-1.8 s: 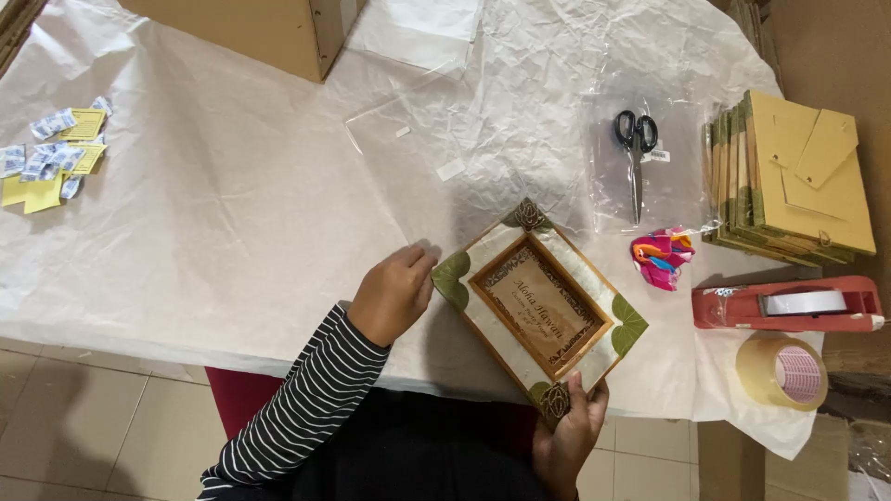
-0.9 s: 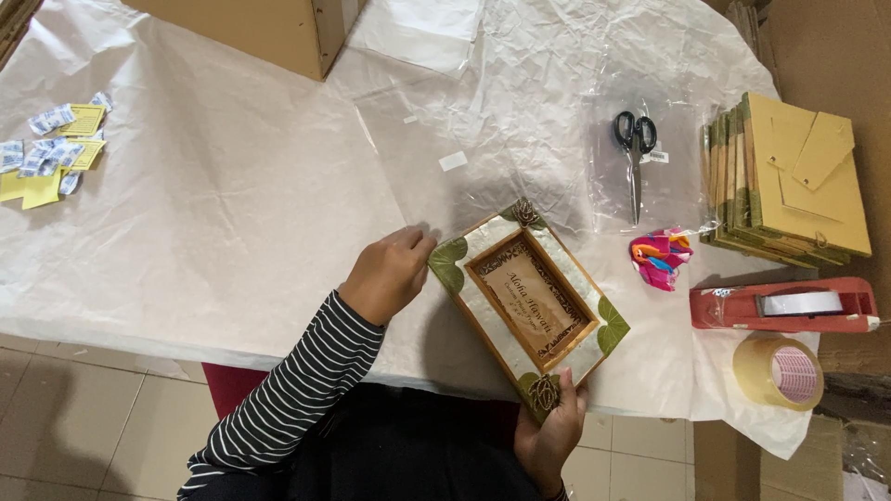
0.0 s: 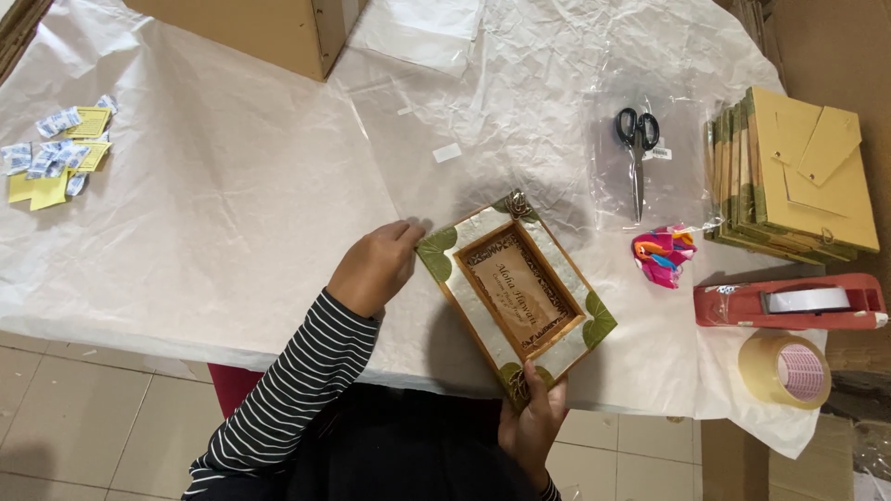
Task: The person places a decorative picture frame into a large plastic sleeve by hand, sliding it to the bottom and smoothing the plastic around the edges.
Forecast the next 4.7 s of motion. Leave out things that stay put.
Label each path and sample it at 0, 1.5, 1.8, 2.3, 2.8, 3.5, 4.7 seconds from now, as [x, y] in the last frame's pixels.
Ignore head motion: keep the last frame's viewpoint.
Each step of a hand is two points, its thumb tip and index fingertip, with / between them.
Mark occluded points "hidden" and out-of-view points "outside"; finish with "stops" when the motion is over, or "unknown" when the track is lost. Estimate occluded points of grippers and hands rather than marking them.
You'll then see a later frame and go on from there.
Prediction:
clear plastic sleeve with labels: [432, 141] [434, 137] [435, 137] [444, 137] [442, 136] [441, 132] [387, 172]
left hand: [409, 244]/[426, 220] [415, 234]/[403, 242] [415, 236]/[420, 226] [426, 238]/[427, 215] [424, 231]/[413, 226] [424, 221]/[423, 197] [397, 261]/[426, 254]

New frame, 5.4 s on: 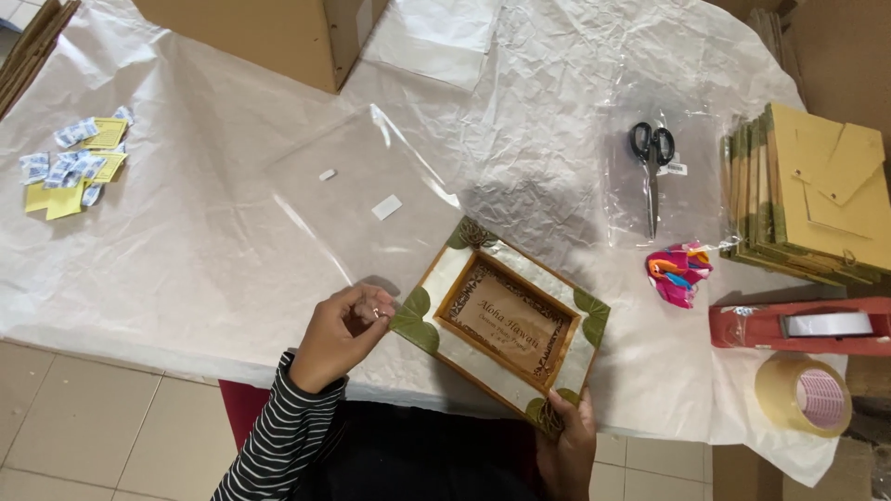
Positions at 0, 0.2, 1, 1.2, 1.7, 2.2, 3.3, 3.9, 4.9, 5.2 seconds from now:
decorative picture frame with green corners: [503, 320] [504, 321] [504, 318] [504, 320] [505, 318] [504, 315] [503, 314] [505, 305] [501, 297] [500, 295]
clear plastic sleeve with labels: [372, 203] [370, 199] [368, 190] [371, 189] [368, 191] [370, 185] [373, 182] [373, 180] [368, 177] [366, 176]
left hand: [393, 319]/[395, 304] [396, 316]/[390, 302] [393, 290]/[372, 306] [391, 289]/[375, 294] [388, 295]/[377, 279] [386, 293]/[381, 286] [389, 294]/[385, 285] [390, 286]/[390, 265] [386, 285]/[388, 273] [385, 286]/[389, 275]
right hand: [552, 392]/[567, 364] [552, 391]/[569, 361] [552, 392]/[567, 362] [551, 390]/[565, 360] [554, 392]/[565, 369] [549, 389]/[561, 365] [491, 407]/[544, 354] [506, 390]/[535, 363] [503, 385]/[533, 356] [502, 382]/[533, 353]

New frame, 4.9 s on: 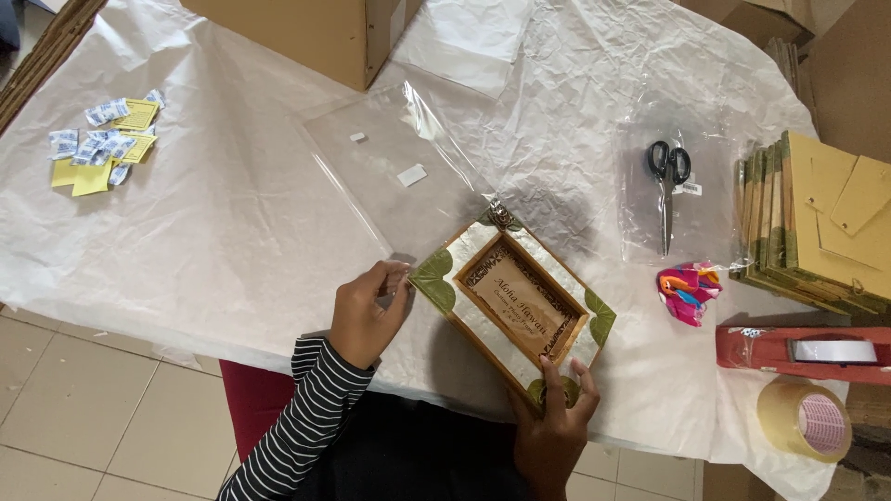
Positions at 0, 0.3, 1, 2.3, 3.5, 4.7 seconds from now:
left hand: [407, 280]/[408, 269] [405, 282]/[410, 271] [423, 292]/[424, 279] [428, 295]/[427, 289] [425, 286]/[428, 281] [423, 287]/[429, 287]
right hand: [513, 388]/[546, 361] [512, 384]/[546, 358] [536, 386]/[568, 358] [443, 310]/[436, 296] [442, 298]/[434, 284] [446, 299]/[438, 289]

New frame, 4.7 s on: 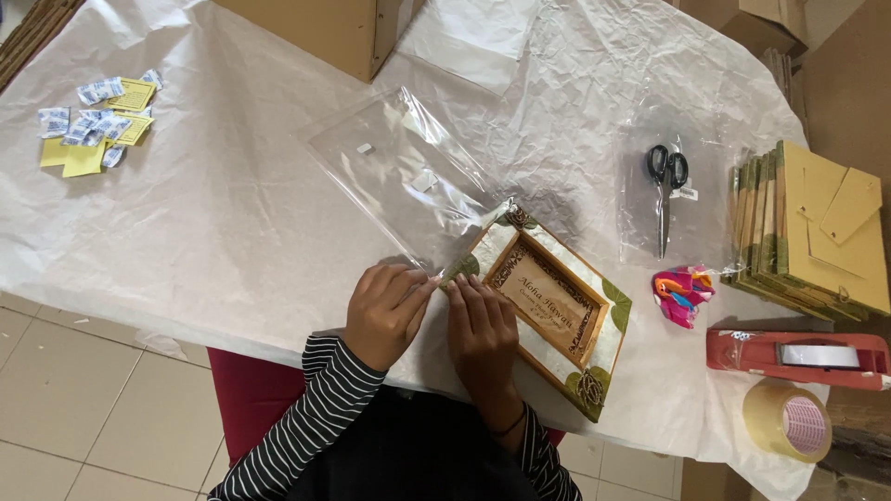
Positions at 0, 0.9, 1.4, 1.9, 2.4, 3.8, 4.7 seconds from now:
decorative picture frame with green corners: [540, 299] [541, 300] [545, 303] [569, 310] [573, 313] [550, 293] [551, 289]
clear plastic sleeve with labels: [408, 178] [409, 179] [409, 184] [416, 181] [416, 183] [420, 135] [428, 127]
left hand: [431, 282]/[438, 282] [433, 283]/[440, 283] [436, 286]/[441, 277] [479, 291]/[484, 281] [471, 287]/[483, 282] [468, 272]/[470, 273] [466, 263]/[468, 266]
right hand: [453, 295]/[445, 285] [455, 293]/[444, 276] [461, 290]/[454, 278] [489, 290]/[486, 279] [495, 292]/[490, 281] [478, 280]/[478, 271] [482, 274]/[478, 260]

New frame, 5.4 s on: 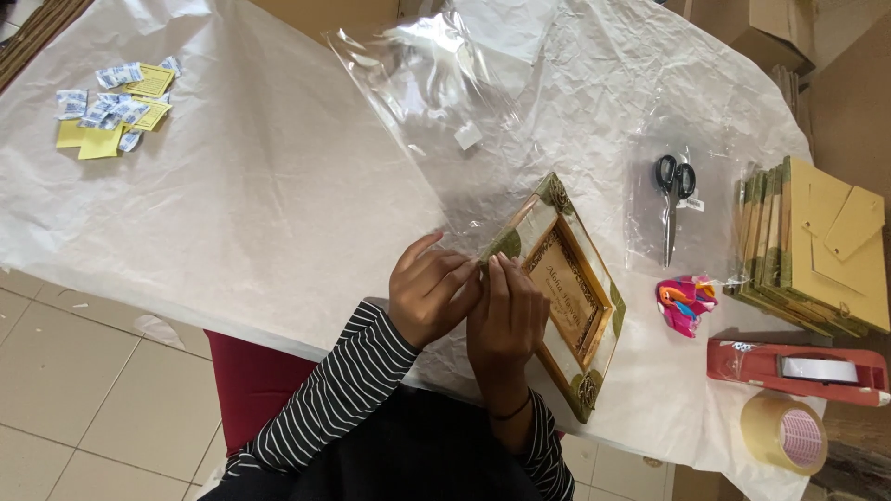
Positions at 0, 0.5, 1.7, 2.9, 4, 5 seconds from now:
left hand: [477, 267]/[480, 266] [477, 241]/[485, 219] [476, 246]/[487, 228] [466, 252]/[475, 240] [468, 248]/[476, 237] [489, 258]/[490, 234]
right hand: [491, 269]/[488, 257] [481, 267]/[480, 262] [603, 330]/[623, 316] [609, 324]/[624, 318] [605, 324]/[619, 313] [617, 332]/[630, 320]

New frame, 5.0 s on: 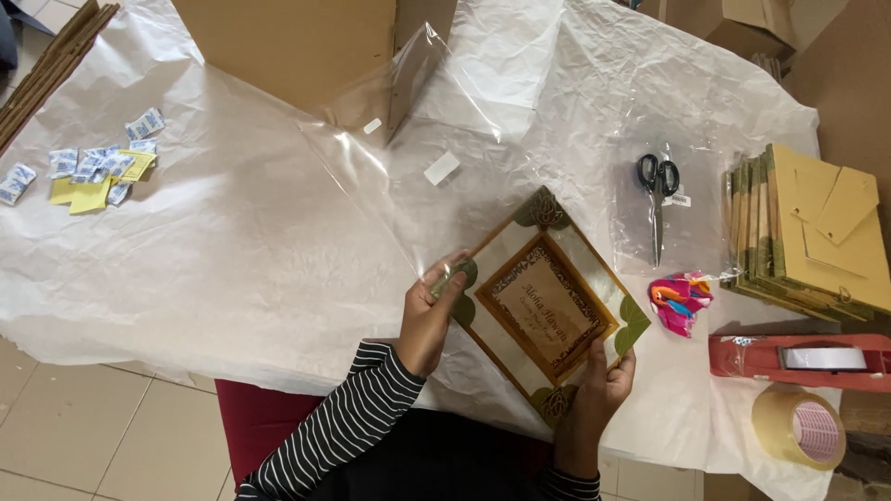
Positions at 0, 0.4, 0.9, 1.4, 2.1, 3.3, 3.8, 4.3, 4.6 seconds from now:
decorative picture frame with green corners: [547, 306] [551, 304] [555, 305] [527, 286] [551, 329] [537, 320] stops
clear plastic sleeve with labels: [420, 160] [427, 157] [428, 143] [545, 107] [630, 161] [617, 160] [604, 166] [607, 163] [610, 158]
left hand: [463, 275]/[465, 251] [474, 281]/[476, 254] [480, 287]/[486, 252] [492, 306]/[510, 258] [513, 318]/[534, 302] [510, 320]/[538, 295] [498, 329]/[521, 284] [503, 327]/[523, 281] [489, 314]/[503, 278]
right hand: [601, 339]/[615, 325] [604, 340]/[618, 328] [607, 348]/[624, 338] [527, 338]/[536, 341] [667, 360]/[687, 309] [663, 318]/[651, 278] [659, 321]/[628, 304] [653, 326]/[641, 313] [648, 325]/[665, 337]

